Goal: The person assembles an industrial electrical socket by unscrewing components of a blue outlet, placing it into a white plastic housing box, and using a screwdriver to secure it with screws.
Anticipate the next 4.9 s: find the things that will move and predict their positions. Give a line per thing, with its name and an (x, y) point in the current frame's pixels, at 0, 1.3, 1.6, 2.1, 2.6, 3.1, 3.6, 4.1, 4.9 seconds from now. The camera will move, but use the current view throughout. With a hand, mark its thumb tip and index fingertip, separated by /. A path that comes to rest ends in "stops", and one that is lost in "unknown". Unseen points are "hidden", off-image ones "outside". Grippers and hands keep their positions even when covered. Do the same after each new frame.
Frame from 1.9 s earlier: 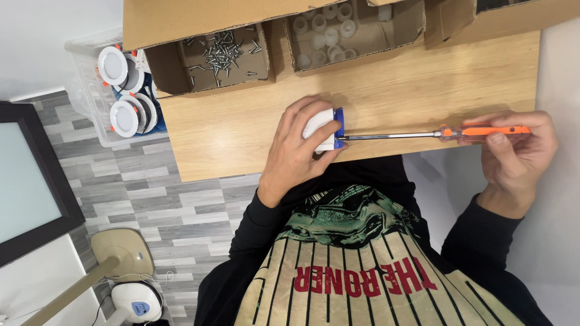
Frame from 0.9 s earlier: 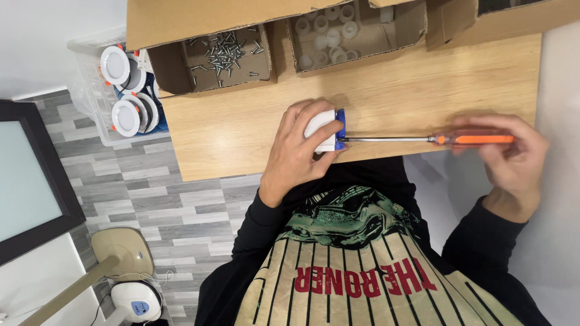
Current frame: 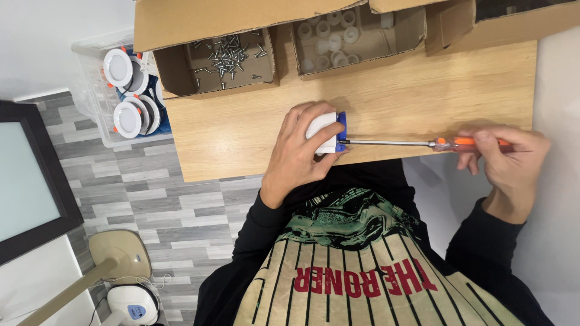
right hand: (478, 129)/(464, 132) (467, 152)/(473, 123) (466, 148)/(472, 137) (470, 145)/(465, 123) (464, 151)/(478, 139) (471, 139)/(469, 137) (464, 152)/(468, 128) (456, 157)/(474, 144) (466, 152)/(481, 143)

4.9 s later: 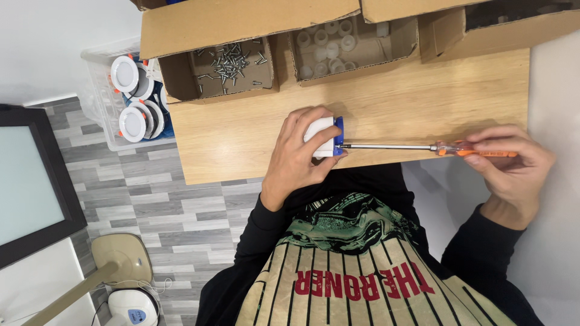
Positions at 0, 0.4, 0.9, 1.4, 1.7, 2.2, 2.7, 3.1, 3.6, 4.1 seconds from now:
orange-handled screwdriver: (431, 148) (428, 151) (430, 149) (436, 151) (439, 150) (445, 150) (448, 150) (448, 136) (451, 137) (447, 140)
small silver screw: (340, 147) (339, 147) (340, 147) (341, 149) (343, 151) (297, 118) (239, 77) hidden hidden hidden
left hand: (346, 149)/(338, 131) (346, 149)/(338, 131) (347, 149)/(338, 131) (351, 155)/(340, 133) (345, 152)/(343, 147) (334, 155)/(329, 151) (241, 75)/(227, 92) (330, 143)/(314, 128) (349, 153)/(328, 119) (347, 151)/(328, 141)
right hand: (463, 156)/(477, 148) (476, 144)/(462, 136) (456, 166)/(472, 153) (465, 166)/(486, 167) (466, 164)/(489, 165) (472, 164)/(497, 166) (475, 165)/(502, 167) (488, 148)/(512, 137) (517, 133)/(515, 128) (515, 141)/(516, 129)

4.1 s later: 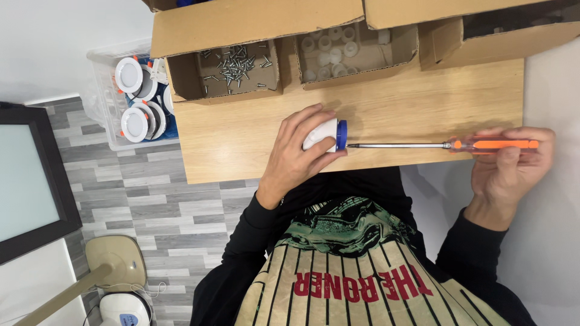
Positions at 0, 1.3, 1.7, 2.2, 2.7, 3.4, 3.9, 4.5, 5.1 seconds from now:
orange-handled screwdriver: (445, 145) (427, 151) stops
left hand: (348, 152)/(331, 143) (346, 150)/(347, 138) stops
right hand: (511, 145)/(511, 135) (466, 160)/(475, 147) (457, 172)/(472, 154) (459, 162)/(466, 151) (474, 146)/(456, 144) (471, 160)/(456, 141) (456, 169)/(472, 157) (459, 161)/(461, 147) (470, 140)/(457, 144)

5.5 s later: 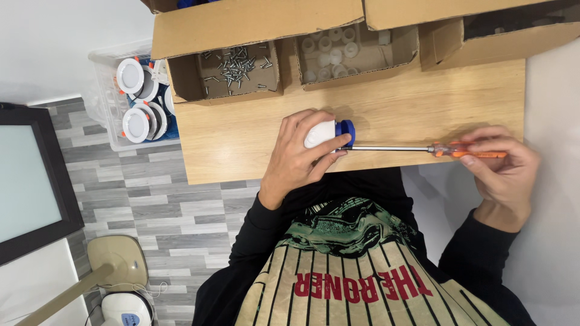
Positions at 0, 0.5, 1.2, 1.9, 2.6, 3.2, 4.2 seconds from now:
orange-handled screwdriver: (428, 149) (430, 155) (432, 151) (440, 151) (456, 146) (451, 118) (430, 117)
small silver screw: (339, 149) (337, 151) (337, 151) (344, 149) (237, 80) hidden hidden
left hand: (345, 150)/(349, 136) (339, 150)/(349, 137) (338, 148)/(348, 137) (343, 148)/(342, 145) (241, 76)/(232, 89) (341, 152)/(327, 122) (346, 142)/(343, 124)
right hand: (461, 157)/(473, 149) (465, 155)/(464, 148) (464, 163)/(477, 155) (472, 165)/(485, 161) (493, 166)/(508, 166) (498, 138)/(507, 127) (483, 112)/(486, 109)

